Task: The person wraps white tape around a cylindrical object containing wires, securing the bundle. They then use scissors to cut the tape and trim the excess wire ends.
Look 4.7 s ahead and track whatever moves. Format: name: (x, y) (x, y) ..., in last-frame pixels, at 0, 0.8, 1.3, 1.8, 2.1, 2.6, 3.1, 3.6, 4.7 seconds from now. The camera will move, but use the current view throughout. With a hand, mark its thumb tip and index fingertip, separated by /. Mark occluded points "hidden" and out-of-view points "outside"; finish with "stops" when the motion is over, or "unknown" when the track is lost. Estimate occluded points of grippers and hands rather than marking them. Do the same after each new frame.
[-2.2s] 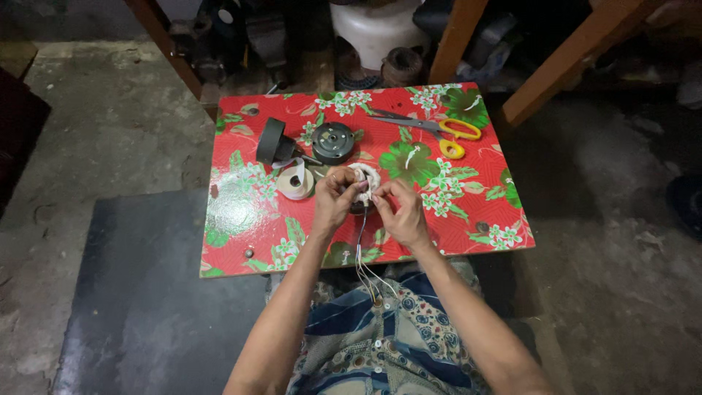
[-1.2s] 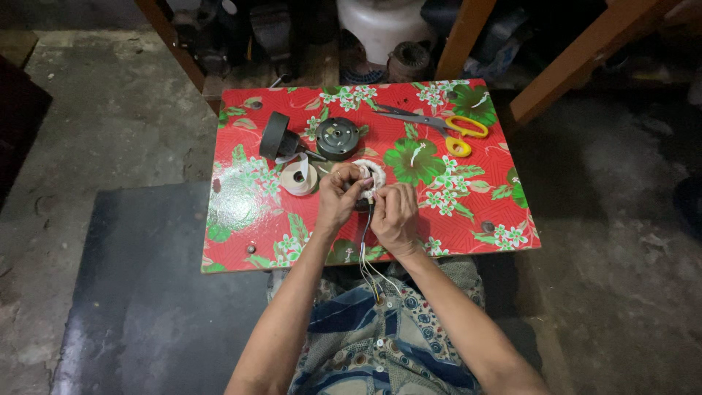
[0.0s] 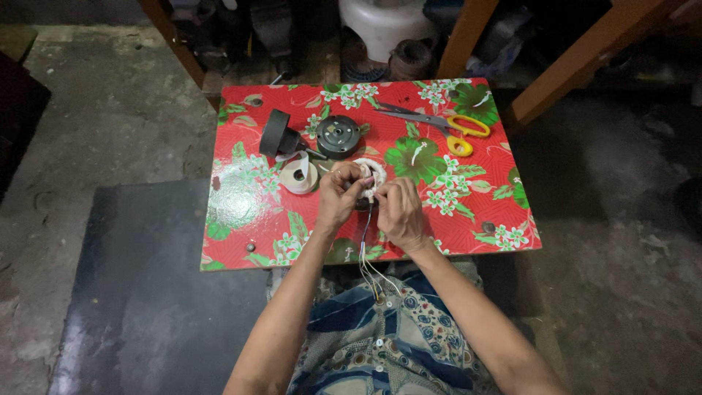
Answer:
right hand: (378, 192)/(384, 190) (379, 192)/(384, 189) (389, 190)/(396, 190) (379, 198)/(385, 194) (386, 200)/(390, 198) (384, 202)/(386, 198) (385, 202)/(388, 199) (381, 197)/(385, 193) (390, 184)/(395, 185)

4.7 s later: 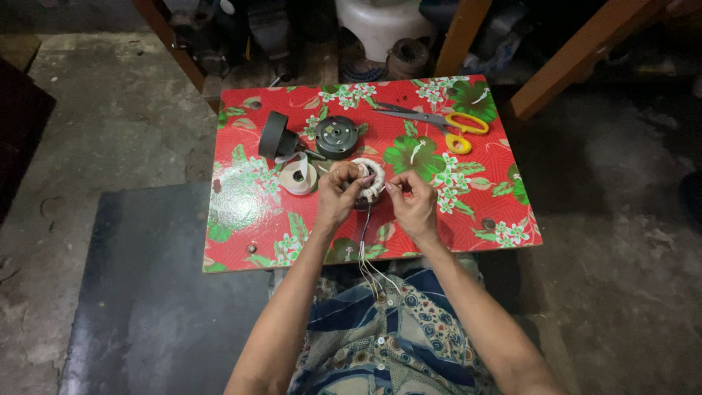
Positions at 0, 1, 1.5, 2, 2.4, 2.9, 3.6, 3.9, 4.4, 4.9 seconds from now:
right hand: (387, 182)/(393, 183) (382, 193)/(386, 194) (370, 187)/(377, 187) (374, 186)/(378, 186) (381, 179)/(385, 182) (376, 201)/(385, 193) (379, 203)/(387, 201) (378, 196)/(381, 196) (379, 193)/(379, 196) (377, 206)/(380, 206)

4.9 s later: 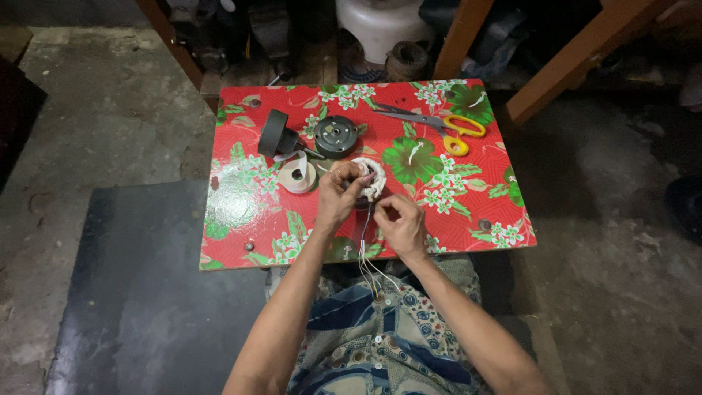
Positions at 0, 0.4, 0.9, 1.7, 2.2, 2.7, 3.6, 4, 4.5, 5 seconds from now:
right hand: (378, 206)/(381, 206) (377, 202)/(379, 204) (376, 200)/(380, 206) (378, 195)/(385, 193) (380, 202)/(379, 196) (382, 203)/(375, 198) (378, 197)/(377, 204) (376, 206)/(377, 209) (379, 208)/(384, 209) (388, 187)/(389, 194)

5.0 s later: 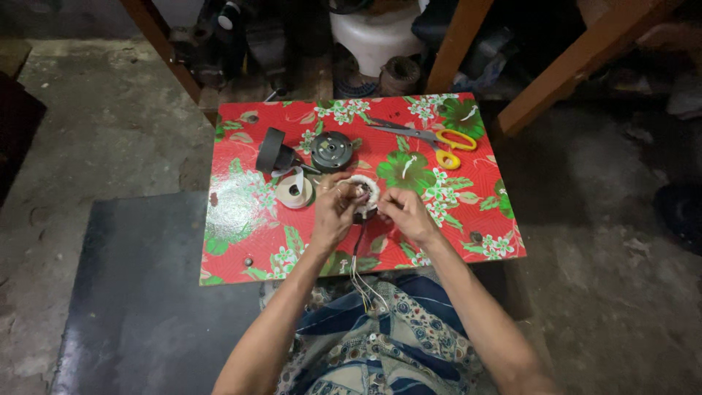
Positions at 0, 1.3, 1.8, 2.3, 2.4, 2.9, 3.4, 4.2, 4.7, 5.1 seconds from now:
motor stator with white tape and wires: (361, 197) (382, 207) (383, 207) (384, 207) (386, 208) (392, 209) (391, 209) stops
left hand: (359, 199)/(356, 195) (384, 191)/(380, 194) (384, 186)/(377, 190) (385, 186)/(379, 191) (387, 187)/(382, 191) (409, 204)/(406, 203) (407, 195)/(399, 193) (401, 198)/(397, 196) stops
right hand: (378, 203)/(380, 209) (415, 177)/(413, 180) (410, 173)/(410, 183) (412, 175)/(412, 182) (414, 177)/(416, 184) (412, 185)/(421, 183) (407, 192)/(413, 185) (410, 200)/(416, 195) (408, 202)/(413, 199) (411, 198)/(410, 197)

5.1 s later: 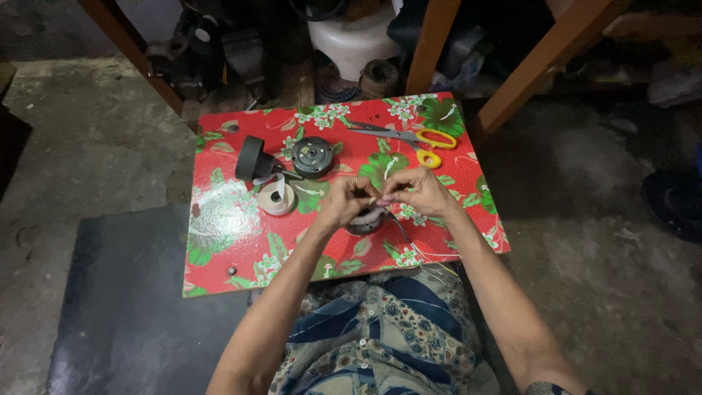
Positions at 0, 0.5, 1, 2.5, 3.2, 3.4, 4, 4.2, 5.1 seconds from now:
left hand: (374, 202)/(378, 199) (375, 200)/(376, 194) (377, 198)/(375, 192) (379, 188)/(371, 197) stops
right hand: (386, 201)/(385, 200) (383, 188)/(379, 186) (386, 200)/(388, 193) (384, 203)/(389, 200) (387, 202)/(394, 200) (389, 201)/(395, 201) (384, 202)/(390, 196) (387, 201)/(391, 197) (385, 202)/(392, 201)

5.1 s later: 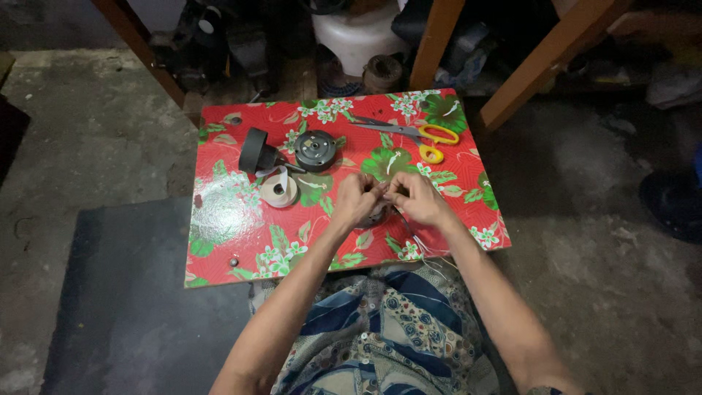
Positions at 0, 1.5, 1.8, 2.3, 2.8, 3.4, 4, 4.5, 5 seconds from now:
motor stator with white tape and wires: (371, 207) (372, 200) (373, 203) (373, 203) (373, 202) (372, 207) (355, 217) (351, 218) (362, 220)
left hand: (382, 187)/(377, 193) (370, 194)/(364, 195) (367, 186)/(364, 180) (387, 197)/(376, 194) (386, 191)/(377, 189) (381, 179)/(377, 184) (352, 186)/(346, 190) (352, 188)/(343, 194) (366, 200)/(363, 207)
right hand: (388, 197)/(395, 197) (408, 204)/(406, 202) (408, 201)/(401, 198) (396, 212)/(394, 215) (395, 210)/(393, 212) (399, 188)/(398, 193) (368, 183)/(370, 193) (367, 182)/(373, 192) (389, 198)/(394, 207)

